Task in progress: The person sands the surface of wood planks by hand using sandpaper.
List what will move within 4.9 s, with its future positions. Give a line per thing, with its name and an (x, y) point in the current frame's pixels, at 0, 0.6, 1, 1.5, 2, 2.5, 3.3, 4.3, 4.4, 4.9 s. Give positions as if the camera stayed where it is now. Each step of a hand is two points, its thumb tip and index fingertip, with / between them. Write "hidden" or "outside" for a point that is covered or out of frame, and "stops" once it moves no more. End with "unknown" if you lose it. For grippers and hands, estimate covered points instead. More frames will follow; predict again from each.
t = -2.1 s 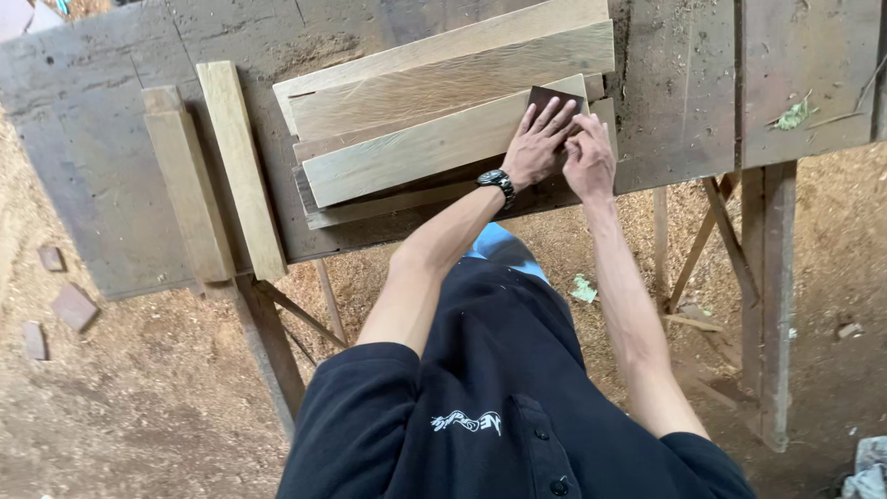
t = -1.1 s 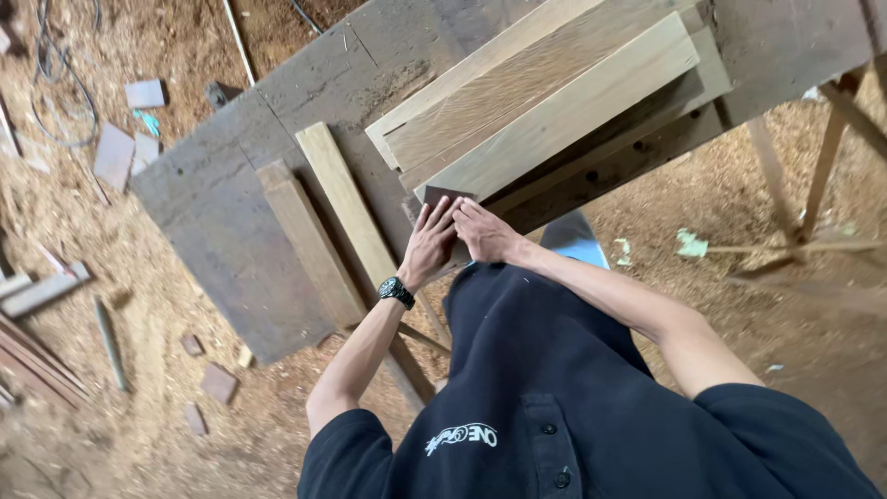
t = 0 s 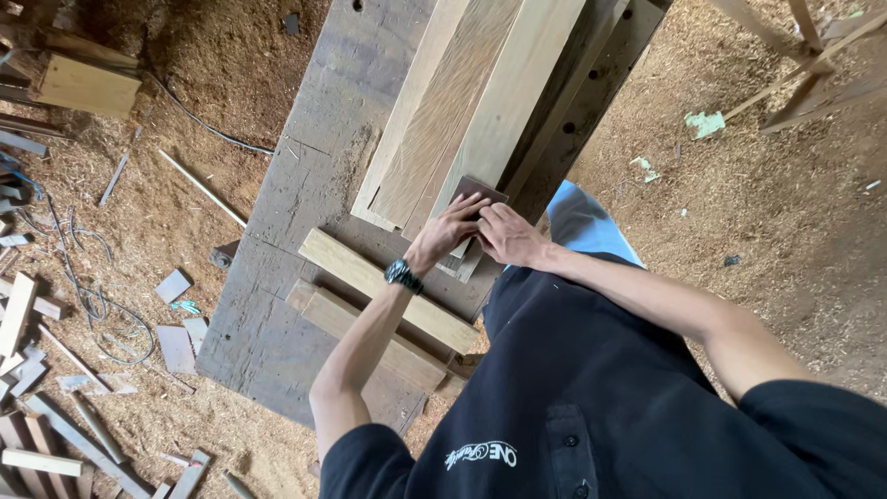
dark brown sandpaper piece: (478, 200) (492, 162) (534, 62) (541, 33) (510, 98) (479, 235) (544, 54) (486, 200) (486, 202) (540, 83)
left hand: (474, 231)/(485, 223) (459, 191)/(483, 177) (502, 91)/(524, 75) (517, 67)/(530, 54) (489, 127)/(494, 122) (460, 254)/(475, 244) (527, 81)/(538, 76) (464, 224)/(481, 217) (464, 224)/(483, 215) (512, 104)/(535, 102)
right hand: (482, 237)/(486, 226) (494, 196)/(491, 176) (531, 88)/(529, 80) (538, 59)/(535, 51) (508, 125)/(505, 113) (482, 269)/(475, 257) (540, 84)/(544, 82) (488, 234)/(487, 225) (491, 234)/(488, 223) (547, 122)/(539, 113)

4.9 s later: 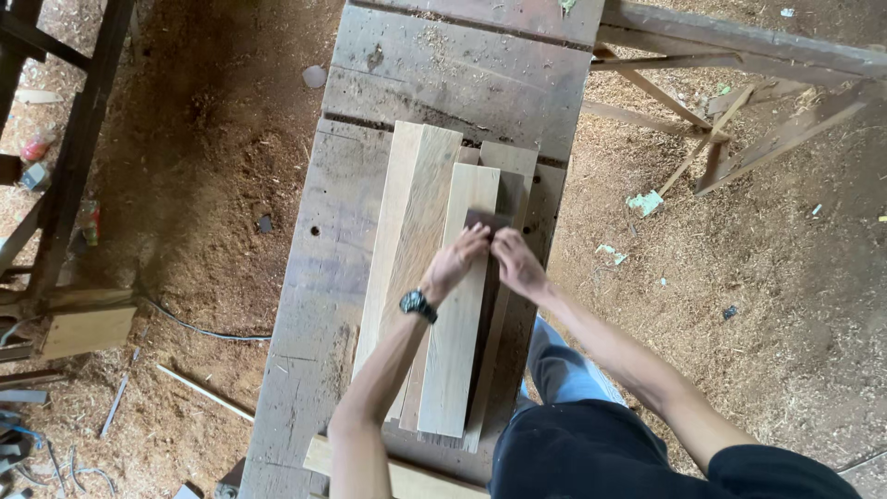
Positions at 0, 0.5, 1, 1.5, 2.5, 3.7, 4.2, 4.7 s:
dark brown sandpaper piece: (486, 226) (483, 209) (456, 335) (460, 256) (454, 306) (470, 156) (460, 295) (463, 304)
left hand: (466, 248)/(486, 242) (477, 233)/(481, 224) (439, 362)/(456, 349) (449, 282)/(461, 271) (438, 334)/(453, 320) (464, 181)/(468, 163) (447, 321)/(458, 311) (446, 334)/(461, 321)
right hand: (502, 256)/(492, 252) (497, 235)/(490, 226) (478, 361)/(465, 355) (483, 286)/(470, 274) (469, 340)/(462, 334) (487, 185)/(479, 175) (477, 324)/(471, 321) (481, 329)/(473, 324)

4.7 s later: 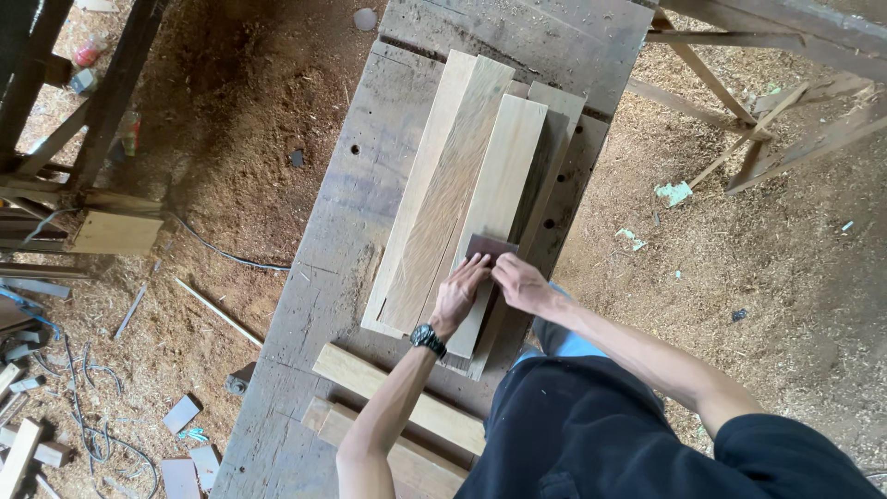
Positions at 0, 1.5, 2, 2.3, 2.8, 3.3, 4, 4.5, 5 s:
dark brown sandpaper piece: (491, 254) (487, 271) (511, 171) (515, 126) (466, 238) (448, 287) (487, 128) (439, 263) (447, 257)
left hand: (470, 280)/(486, 268) (472, 294)/(484, 283) (500, 191)/(507, 178) (505, 144)/(513, 126) (449, 259)/(457, 242) (427, 310)/(440, 292) (470, 153)/(480, 132) (419, 285)/(429, 267) (428, 279)/(443, 269)
right hand: (504, 281)/(498, 274) (499, 302)/(491, 287) (520, 204)/(515, 191) (523, 153)/(516, 139) (469, 266)/(467, 263) (454, 313)/(449, 309) (492, 163)/(483, 149) (448, 289)/(444, 288) (459, 279)/(453, 282)

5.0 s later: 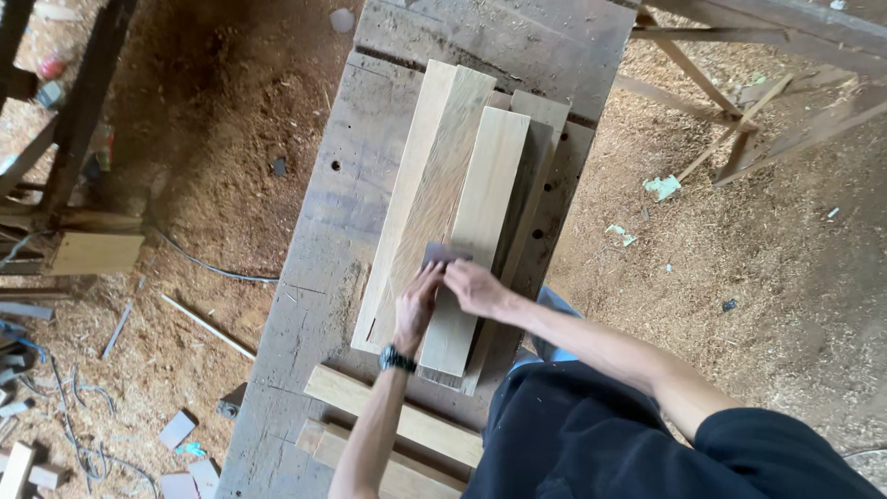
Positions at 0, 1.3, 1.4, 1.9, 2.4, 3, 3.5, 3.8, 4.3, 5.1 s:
dark brown sandpaper piece: (446, 261) (453, 307) (451, 322) (463, 238) (501, 111) (452, 314) (457, 253) (486, 138) (476, 194) (476, 253)
left hand: (429, 284)/(443, 273) (439, 330)/(448, 321) (440, 343)/(447, 335) (446, 267)/(459, 252) (483, 141)/(493, 128) (436, 336)/(449, 324) (441, 285)/(459, 267) (463, 171)/(476, 159) (483, 220)/(485, 211) (460, 268)/(478, 245)
right hand: (459, 281)/(454, 284) (470, 339)/(459, 329) (468, 352)/(456, 342) (481, 267)/(471, 261) (503, 141)/(502, 136) (465, 343)/(460, 335) (479, 280)/(470, 274) (491, 167)/(487, 161) (507, 208)/(497, 206) (505, 251)/(497, 257)

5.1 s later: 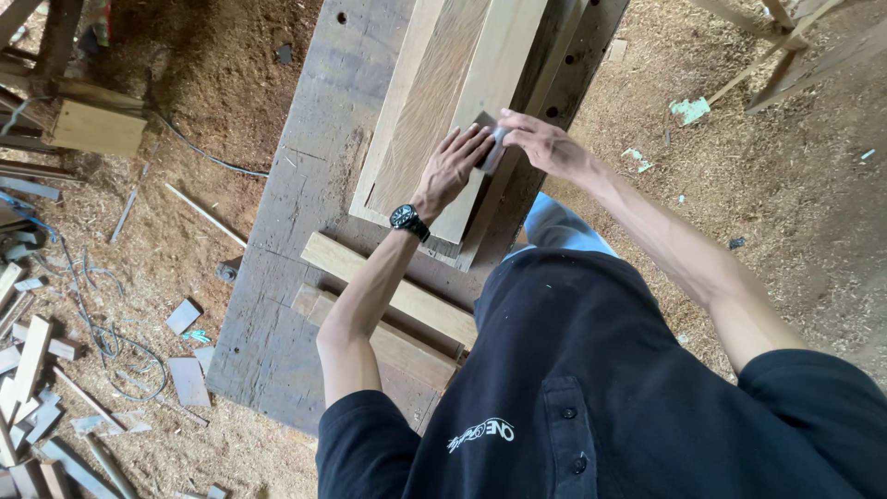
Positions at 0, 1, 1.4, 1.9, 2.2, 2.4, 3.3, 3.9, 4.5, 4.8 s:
dark brown sandpaper piece: (488, 141) (482, 149) (498, 110) (523, 19) (521, 36) (504, 92) (499, 75) (506, 67) (482, 171) (504, 93)
left hand: (470, 159)/(490, 133) (460, 178)/(475, 158) (473, 138)/(489, 119) (500, 43)/(515, 35) (496, 64)/(510, 55) (475, 118)/(492, 102) (464, 103)/(488, 89) (470, 93)/(495, 74) (454, 196)/(471, 178) (473, 124)/(491, 103)
right hand: (518, 139)/(509, 144) (488, 187)/(484, 162) (506, 150)/(496, 122) (539, 56)/(518, 30) (527, 71)/(514, 46) (510, 129)/(501, 103) (506, 109)/(493, 82) (505, 103)/(503, 77) (491, 208)/(479, 181) (512, 131)/(497, 104)

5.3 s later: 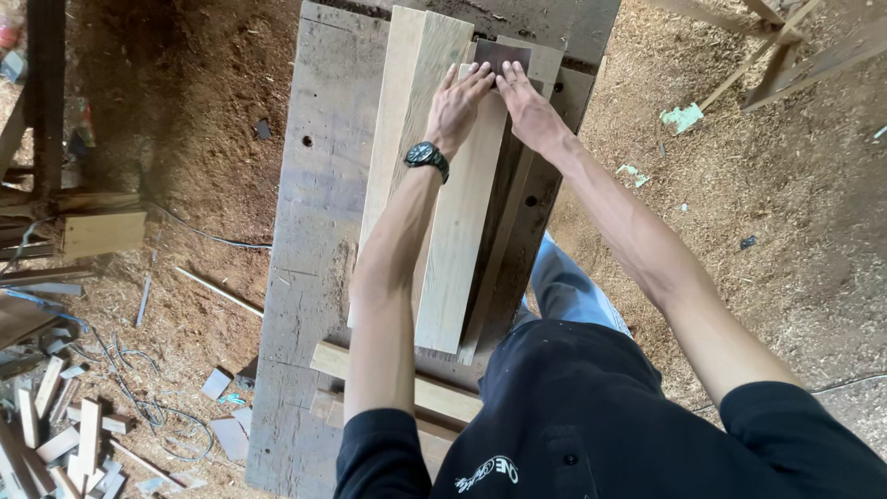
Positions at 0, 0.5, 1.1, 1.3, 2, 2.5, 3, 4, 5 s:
dark brown sandpaper piece: (502, 62) (487, 216) (484, 211) (495, 131) (491, 182) (468, 264) (478, 116) (465, 259) (466, 111)
left hand: (471, 91)/(492, 74) (453, 248)/(476, 226) (455, 243)/(475, 222) (459, 165)/(484, 144) (458, 210)/(480, 193) (444, 292)/(461, 272) (449, 149)/(463, 128) (445, 288)/(460, 270) (436, 150)/(461, 130)
right hand: (532, 102)/(499, 75) (499, 259)/(487, 231) (502, 250)/(485, 228) (516, 173)/(490, 146) (506, 224)/(489, 198) (493, 295)/(472, 277) (493, 156)/(477, 133) (474, 296)/(471, 275) (469, 145)/(467, 123)

